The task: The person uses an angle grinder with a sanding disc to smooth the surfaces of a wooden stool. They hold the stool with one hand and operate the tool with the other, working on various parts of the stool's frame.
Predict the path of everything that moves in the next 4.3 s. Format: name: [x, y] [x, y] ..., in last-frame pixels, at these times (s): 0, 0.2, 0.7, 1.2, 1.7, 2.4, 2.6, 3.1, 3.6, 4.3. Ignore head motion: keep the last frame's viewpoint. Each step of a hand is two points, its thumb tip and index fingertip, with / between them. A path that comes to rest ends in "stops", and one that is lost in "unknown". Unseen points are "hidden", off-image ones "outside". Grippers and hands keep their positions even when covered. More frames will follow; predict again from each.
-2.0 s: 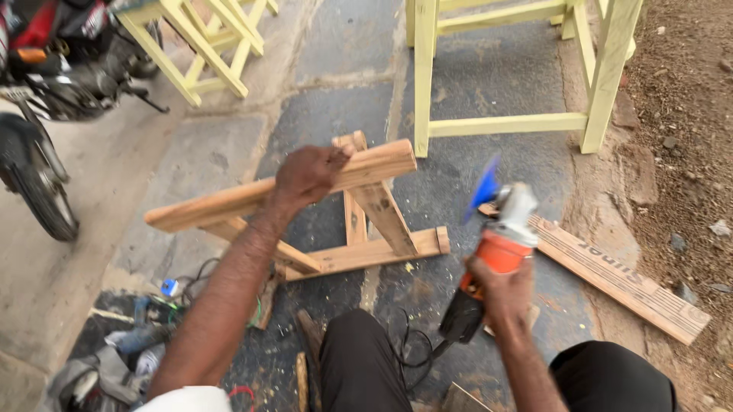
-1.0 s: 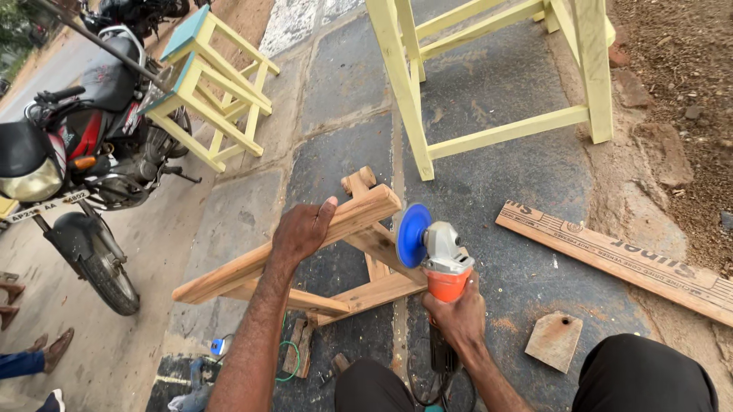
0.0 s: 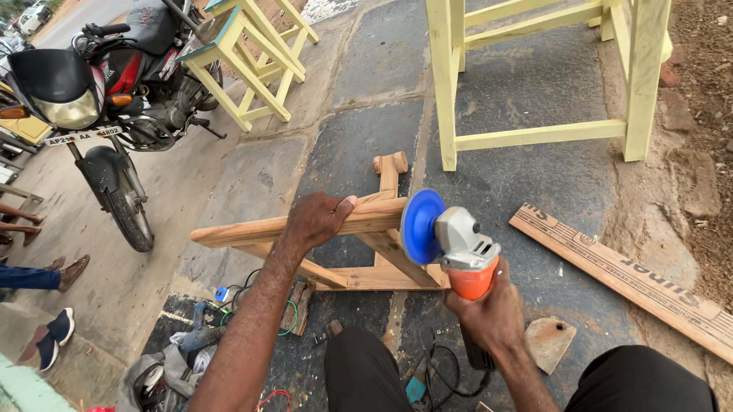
orange angle grinder with sanding disc: [470, 278] [464, 284] [450, 292] [454, 296] [458, 292] [482, 275] [480, 256] [478, 262] [493, 232] [512, 226]
unpainted wooden stool frame: [349, 238] [349, 238] [347, 240] [350, 242] [353, 235] [356, 235] [355, 231] [357, 233] [357, 229] [338, 228]
left hand: [353, 198]/[336, 221] [352, 198]/[335, 222] [344, 204]/[326, 222] [342, 205]/[327, 227] [342, 205]/[334, 219] [345, 207]/[337, 227] [349, 204]/[341, 222] [350, 205]/[344, 220] [354, 201]/[344, 218] [363, 176]/[350, 200]
right hand: [453, 293]/[478, 262] [448, 297]/[470, 269] [432, 302]/[458, 275] [437, 309]/[455, 285] [445, 305]/[458, 282] [467, 293]/[472, 269] [471, 283]/[472, 249] [468, 288]/[475, 257] [488, 262]/[482, 241] [502, 256]/[501, 226]

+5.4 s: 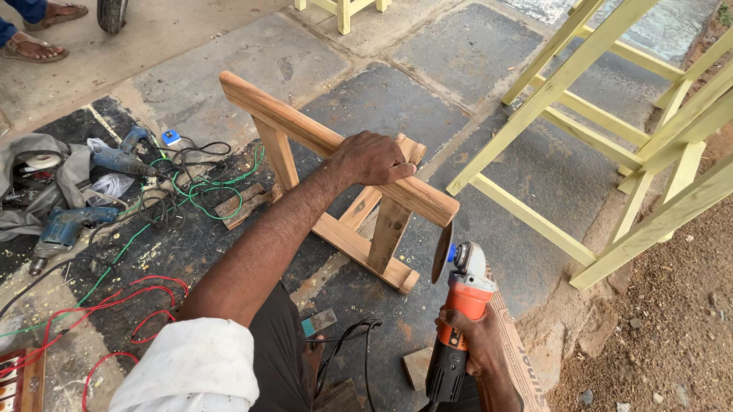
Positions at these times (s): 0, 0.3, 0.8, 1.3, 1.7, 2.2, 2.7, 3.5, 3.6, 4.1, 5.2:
orange angle grinder with sanding disc: [465, 302] [470, 293] [456, 298] [434, 306] [424, 314] [411, 314] [398, 315] [387, 301] [386, 304] [386, 301] [397, 306]
unpainted wooden stool frame: [350, 189] [353, 190] [363, 198] [365, 199] [365, 200] [363, 200] [361, 201] [356, 199] stops
left hand: [410, 172]/[394, 176] [408, 171]/[384, 177] [397, 174]/[377, 177] [390, 177]/[366, 181] [388, 177]/[364, 185] [387, 178]/[369, 185] [382, 177]/[362, 185] [380, 178]/[363, 183] [379, 177]/[360, 183] [378, 176]/[356, 184] [373, 177]/[352, 185]
right hand: [446, 314]/[454, 297] [450, 307]/[458, 291] [430, 308]/[445, 292] [409, 313]/[424, 299] [400, 318]/[419, 305] [388, 311]/[414, 304] [378, 309]/[406, 308] [371, 294]/[403, 300] [371, 296]/[401, 303] [371, 294]/[401, 298] [380, 310]/[405, 300]

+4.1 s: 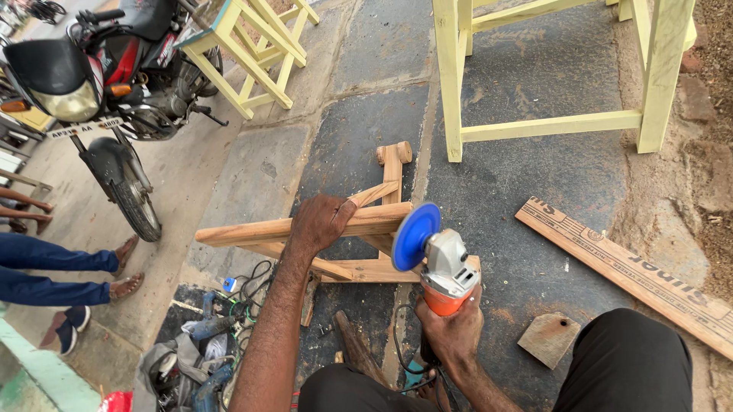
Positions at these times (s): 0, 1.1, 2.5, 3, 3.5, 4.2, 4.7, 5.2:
orange angle grinder with sanding disc: [443, 296] [455, 295] [481, 287] [488, 283] [514, 242] [521, 246] [504, 257] [504, 261]
left hand: [353, 200]/[346, 217] [349, 204]/[344, 221] [345, 207]/[340, 218] [349, 207]/[344, 219] [362, 184]/[356, 197] [369, 172]/[363, 188] [368, 173]/[360, 192] [368, 180]/[360, 198]
right hand: [424, 300]/[457, 284] [440, 311]/[461, 283] [467, 307]/[479, 273] [476, 308]/[480, 283] [503, 270]/[499, 240] [506, 269]/[510, 239] [486, 280]/[494, 256] [485, 288]/[492, 264]

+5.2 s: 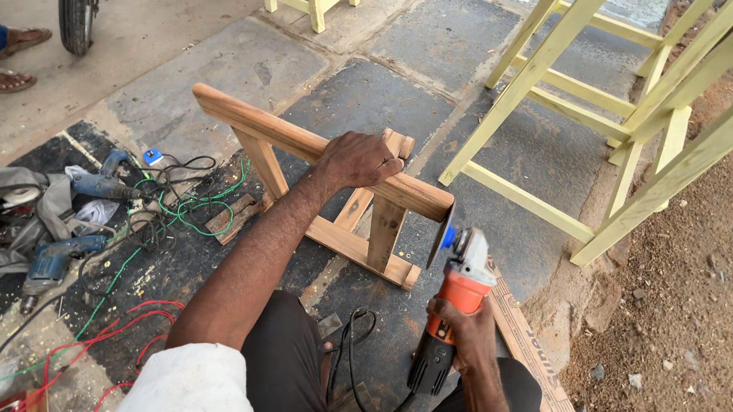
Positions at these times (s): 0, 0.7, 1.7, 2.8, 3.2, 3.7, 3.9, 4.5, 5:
orange angle grinder with sanding disc: [462, 294] [428, 310] [401, 300] [388, 293] [403, 312] [414, 306] [424, 300] [434, 292] [437, 297]
unpainted wooden stool frame: [344, 189] [353, 201] [338, 200] stops
left hand: [397, 164]/[375, 174] [380, 172]/[358, 178] [369, 175]/[345, 185] [366, 174]/[342, 184] [366, 175]/[343, 182] [368, 173]/[344, 182] [367, 173]/[343, 183] [367, 173]/[348, 183] [362, 173]/[337, 183]
right hand: [437, 307]/[446, 291] [403, 313]/[419, 299] [384, 300]/[414, 295] [373, 286]/[405, 289] [387, 306]/[415, 304] [395, 304]/[421, 296] [404, 302]/[430, 289] [416, 307]/[430, 285] [418, 313]/[428, 295]

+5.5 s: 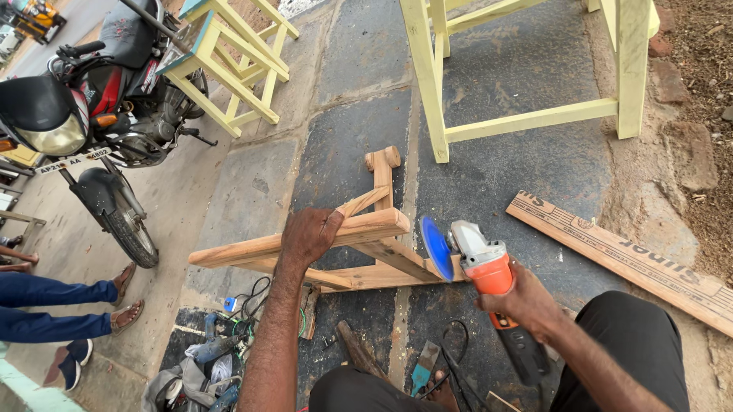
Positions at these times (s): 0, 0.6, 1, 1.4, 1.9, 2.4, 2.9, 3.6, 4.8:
orange angle grinder with sanding disc: [491, 278] [474, 296] [553, 281] [564, 284] [577, 264] [594, 270] [588, 260] [671, 287] [673, 325]
left hand: [340, 210]/[334, 229] [340, 207]/[336, 225] [404, 211]/[392, 216] [383, 208]/[384, 211] [551, 360]/[529, 312] [582, 373]/[539, 308] [365, 229]/[346, 217] [280, 215]/[293, 213] [278, 235]/[287, 244]
right hand: [479, 307]/[489, 281] [457, 312]/[469, 294] [532, 285]/[537, 274] [544, 286]/[548, 275] [567, 259]/[556, 256] [592, 272]/[575, 257] [592, 264]/[567, 245] [675, 296]/[657, 269] [675, 340]/[662, 308]

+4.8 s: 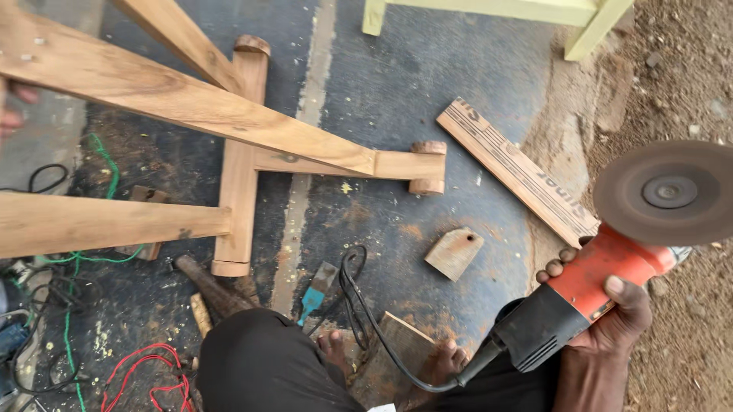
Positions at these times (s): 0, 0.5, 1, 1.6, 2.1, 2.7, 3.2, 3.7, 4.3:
orange angle grinder with sanding disc: [601, 271] [613, 273] [594, 266] [599, 260] [596, 268] [575, 269] [583, 272] [566, 262] [478, 243]
unpainted wooden stool frame: [212, 132] [208, 139] [163, 131] [173, 115] [261, 116] [157, 132] [268, 95] [260, 96] [309, 115]
left hand: [70, 88]/[96, 111] [157, 160]/[120, 123] outside outside [126, 85]/[109, 76] outside [139, 47]/[108, 47] [299, 283]/[289, 271] [196, 369]/[199, 353]
right hand: [608, 288]/[588, 252] [618, 287]/[598, 252] [608, 272]/[593, 239] [616, 267]/[596, 239] [608, 273]/[597, 238] [591, 261]/[573, 239] [586, 288]/[570, 248] [566, 277]/[558, 238] [504, 246]/[490, 219]

